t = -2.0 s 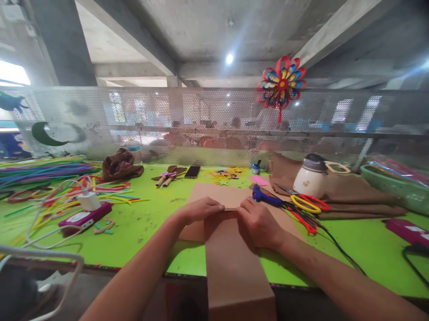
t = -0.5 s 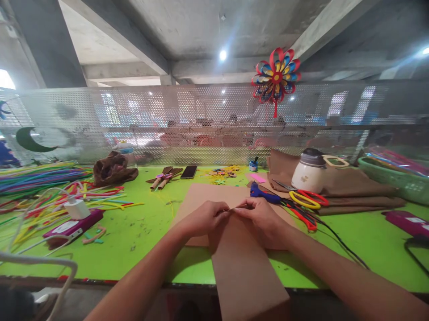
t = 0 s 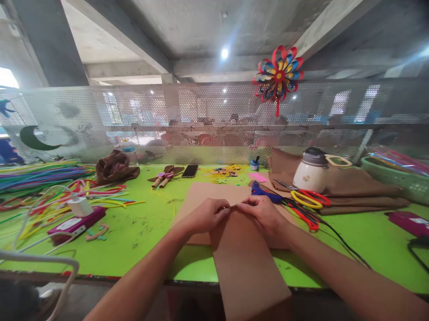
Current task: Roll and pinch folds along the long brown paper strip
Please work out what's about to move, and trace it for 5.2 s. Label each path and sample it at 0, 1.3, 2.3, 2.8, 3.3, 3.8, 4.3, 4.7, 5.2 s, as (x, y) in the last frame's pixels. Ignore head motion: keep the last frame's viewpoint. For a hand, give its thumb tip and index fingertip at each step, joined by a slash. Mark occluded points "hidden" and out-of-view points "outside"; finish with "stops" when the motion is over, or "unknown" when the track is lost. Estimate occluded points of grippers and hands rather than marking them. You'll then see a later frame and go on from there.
long brown paper strip: (247, 264) (251, 260) (254, 260) (246, 260) (238, 259) (233, 258) stops
left hand: (231, 210)/(227, 218) (225, 207)/(215, 217) (231, 214)/(230, 224) (236, 221)/(243, 222) unknown
right hand: (238, 207)/(238, 209) (246, 198)/(248, 205) (245, 215)/(234, 203) (248, 222)/(239, 217) unknown

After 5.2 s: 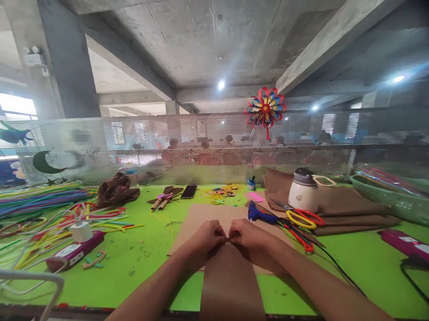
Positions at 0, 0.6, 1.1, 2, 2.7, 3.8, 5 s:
long brown paper strip: (231, 286) (230, 285) (232, 291) (234, 311) (235, 315) (236, 302) (240, 281)
left hand: (222, 241)/(224, 240) (222, 241)/(225, 245) (215, 242)/(222, 242) (212, 244)/(221, 243) (213, 244)/(219, 247) (224, 235)/(222, 246) (230, 235)/(225, 245)
right hand: (233, 241)/(229, 241) (233, 240)/(230, 243) (240, 241)/(236, 243) (248, 246)/(247, 250) (247, 248)/(248, 249) (235, 235)/(237, 240) (236, 237)/(237, 243)

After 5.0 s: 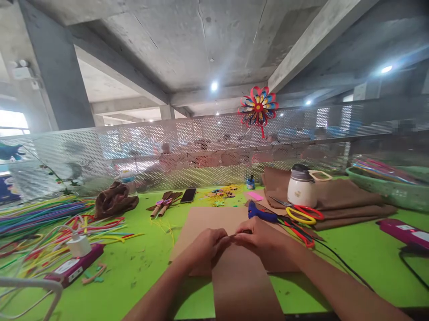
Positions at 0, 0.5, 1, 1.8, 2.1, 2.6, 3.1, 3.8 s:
long brown paper strip: (243, 284) (241, 287) (241, 288) (249, 289) (249, 291) (251, 290) (247, 287) (249, 277)
left hand: (230, 238)/(227, 248) (232, 244)/(232, 249) (232, 244)/(232, 251) (231, 242)/(231, 248) (232, 245)/(229, 251) (229, 242)/(225, 251) (227, 242)/(219, 252) (223, 231)/(215, 243)
right hand: (237, 239)/(238, 245) (238, 243)/(244, 253) (237, 245)/(235, 249) (241, 239)/(247, 245) (241, 239)/(250, 244) (244, 237)/(253, 243) (245, 239)/(251, 243) (243, 223)/(249, 226)

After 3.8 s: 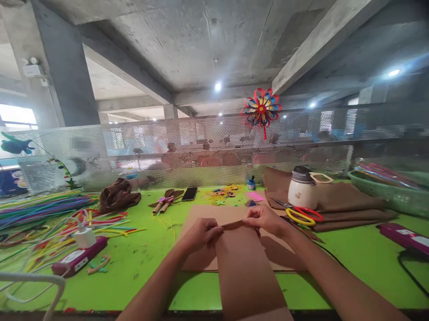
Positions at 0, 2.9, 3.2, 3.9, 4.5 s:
long brown paper strip: (247, 273) (267, 280) (242, 276) (238, 280) (235, 279)
left hand: (224, 228)/(215, 239) (229, 235)/(226, 239) unknown
right hand: (243, 221)/(249, 224) (234, 233)/(234, 236) (239, 235)/(236, 238) (231, 240)/(229, 238) (237, 240)/(234, 242)

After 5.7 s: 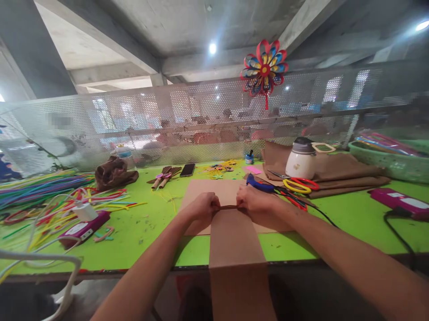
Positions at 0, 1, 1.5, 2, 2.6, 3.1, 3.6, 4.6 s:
long brown paper strip: (237, 261) (235, 252) (233, 247) (235, 245) (237, 240) stops
left hand: (215, 209)/(219, 209) (214, 212)/(217, 214) (215, 214)/(216, 216) (213, 214)/(216, 213) (227, 201)/(223, 210) (225, 205)/(221, 213) (229, 205)/(224, 213) (227, 205)/(228, 211)
right hand: (241, 206)/(240, 209) (244, 213)/(244, 215) (241, 211)/(241, 213) (245, 214)/(240, 211) (236, 202)/(236, 205) (235, 202)/(236, 208) (237, 203)/(230, 198) (231, 203)/(235, 211)

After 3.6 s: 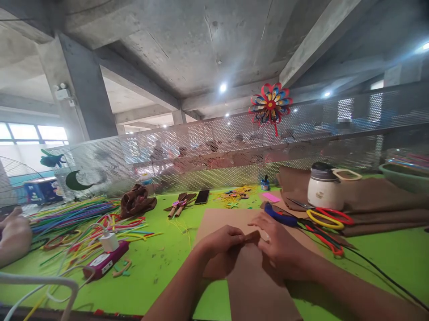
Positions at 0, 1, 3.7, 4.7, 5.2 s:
right hand: (258, 237)/(249, 231) (252, 238)/(256, 247) (254, 243)/(264, 255) (258, 245)/(265, 251) (257, 245)/(261, 251)

